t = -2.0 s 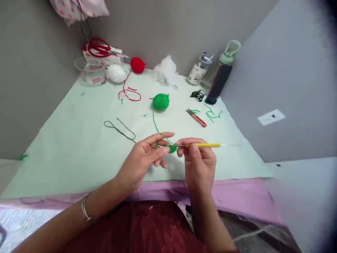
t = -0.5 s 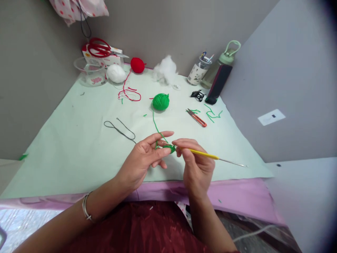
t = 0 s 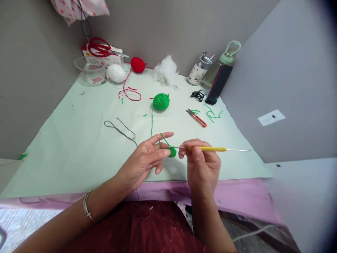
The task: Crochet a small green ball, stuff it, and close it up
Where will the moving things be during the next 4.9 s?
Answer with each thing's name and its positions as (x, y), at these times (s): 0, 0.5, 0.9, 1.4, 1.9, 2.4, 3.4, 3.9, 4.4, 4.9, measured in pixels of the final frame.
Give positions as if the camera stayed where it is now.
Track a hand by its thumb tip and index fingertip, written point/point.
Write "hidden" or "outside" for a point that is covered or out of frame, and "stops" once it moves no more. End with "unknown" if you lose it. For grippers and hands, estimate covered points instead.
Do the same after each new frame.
yellow-handled crochet hook: (210, 149) (217, 157) (214, 171) (209, 153) (215, 148) (216, 165) (214, 159) (207, 145) (193, 180) (208, 156)
left hand: (175, 149)/(174, 134) (173, 150)/(169, 128) (173, 151)/(164, 123) (177, 150)/(167, 128) (173, 154)/(160, 123) (174, 151)/(157, 120) (174, 144)/(173, 133) stops
right hand: (193, 145)/(186, 145) (198, 150)/(190, 149) (192, 156)/(184, 152) (192, 148)/(183, 147) (200, 147)/(189, 149) (190, 157)/(182, 149) (190, 149)/(184, 144) (196, 144)/(186, 145) (176, 159)/(170, 152) (183, 150)/(176, 145)

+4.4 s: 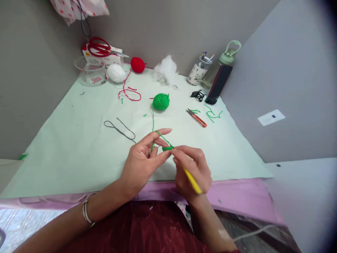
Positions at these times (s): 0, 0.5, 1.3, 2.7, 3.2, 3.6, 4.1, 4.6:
yellow-handled crochet hook: (192, 180) (207, 156) (206, 147) (199, 147) (199, 144) (207, 154) (206, 150) (210, 153)
left hand: (175, 150)/(171, 130) (175, 147)/(173, 131) (171, 147)/(171, 135) (175, 150)/(177, 139) (173, 147)/(174, 137) (170, 147)/(171, 136) (171, 146)/(172, 132) (169, 143)/(172, 135)
right hand: (175, 159)/(169, 152) (182, 150)/(175, 145) (194, 146)/(184, 146) (183, 144)/(177, 142) (188, 141)/(180, 141) (189, 149)/(180, 146) (192, 146)/(183, 145) (190, 147)/(183, 144)

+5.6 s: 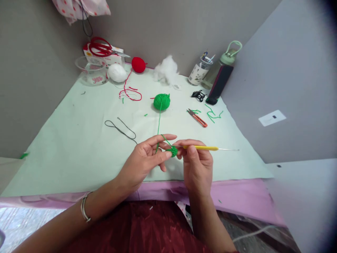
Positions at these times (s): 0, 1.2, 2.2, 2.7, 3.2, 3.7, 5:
yellow-handled crochet hook: (201, 148) (213, 153) (211, 150) (211, 152) (205, 153) (210, 153) (212, 159)
left hand: (176, 151)/(177, 137) (173, 148)/(173, 138) (174, 149)/(174, 138) (174, 151)/(175, 135) (174, 154)/(168, 123) (173, 154)/(163, 123) (175, 147)/(167, 127)
right hand: (189, 144)/(181, 144) (199, 148)/(190, 147) (196, 146)/(186, 148) (195, 148)/(186, 149) (189, 149)/(180, 149) (194, 150)/(186, 149) (195, 154)/(188, 151)

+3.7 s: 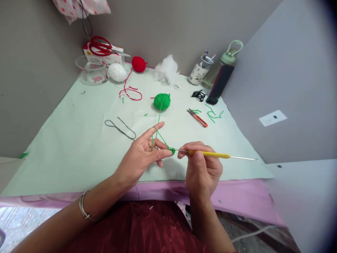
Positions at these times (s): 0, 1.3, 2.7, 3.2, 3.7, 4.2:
yellow-handled crochet hook: (211, 154) (213, 160) (209, 151) (209, 149) (214, 159) (201, 168)
left hand: (173, 154)/(164, 123) (176, 148)/(167, 127) (173, 144)/(174, 131) (172, 148)/(172, 132) (172, 145)/(175, 135) (171, 144)/(175, 135)
right hand: (195, 151)/(186, 150) (196, 154)/(188, 151) (192, 147)/(183, 146) (195, 146)/(184, 146) (190, 151)/(182, 146) (182, 153)/(177, 147)

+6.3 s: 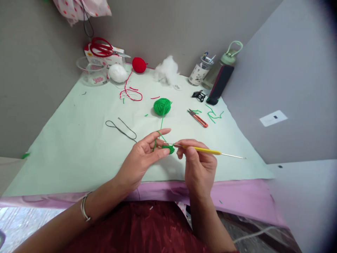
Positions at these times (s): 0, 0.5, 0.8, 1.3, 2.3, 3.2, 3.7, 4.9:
yellow-handled crochet hook: (204, 150) (204, 147) (207, 155) (175, 190) (209, 154) (206, 151) (211, 158) (211, 158)
small green crochet piece: (170, 149) (171, 150) (165, 148) (167, 152) (153, 153) (159, 155) (160, 153) (161, 152)
left hand: (172, 149)/(170, 130) (173, 149)/(172, 132) (170, 148)/(169, 132) (173, 156)/(167, 130) (157, 150)/(157, 145) (162, 153)/(160, 129) (162, 152)/(163, 134) (166, 152)/(168, 137)
right hand: (186, 146)/(179, 144) (192, 145)/(183, 145) (187, 151)/(179, 148) (170, 161)/(159, 155) (187, 148)/(178, 147) (190, 149)/(179, 151) (190, 152)/(179, 152) (190, 154)/(180, 151)

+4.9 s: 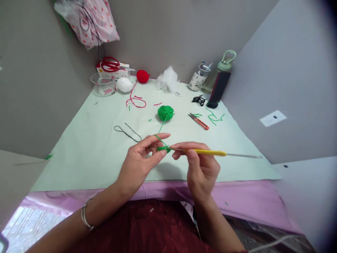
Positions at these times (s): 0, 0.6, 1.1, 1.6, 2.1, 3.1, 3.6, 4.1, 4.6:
yellow-handled crochet hook: (206, 152) (201, 150) (204, 148) (201, 146) (184, 178) (198, 152) (200, 147) (205, 159) (186, 172)
small green crochet piece: (164, 149) (170, 152) (165, 149) (165, 152) (162, 153) (167, 153) (165, 154) (163, 149) (167, 156)
right hand: (189, 149)/(180, 147) (187, 147)/(179, 146) (189, 145)/(181, 145) (190, 145)/(181, 146) (170, 161)/(162, 155) (184, 149)/(177, 148) (190, 147)/(180, 149) (184, 153)/(177, 148) (174, 155)/(168, 150)

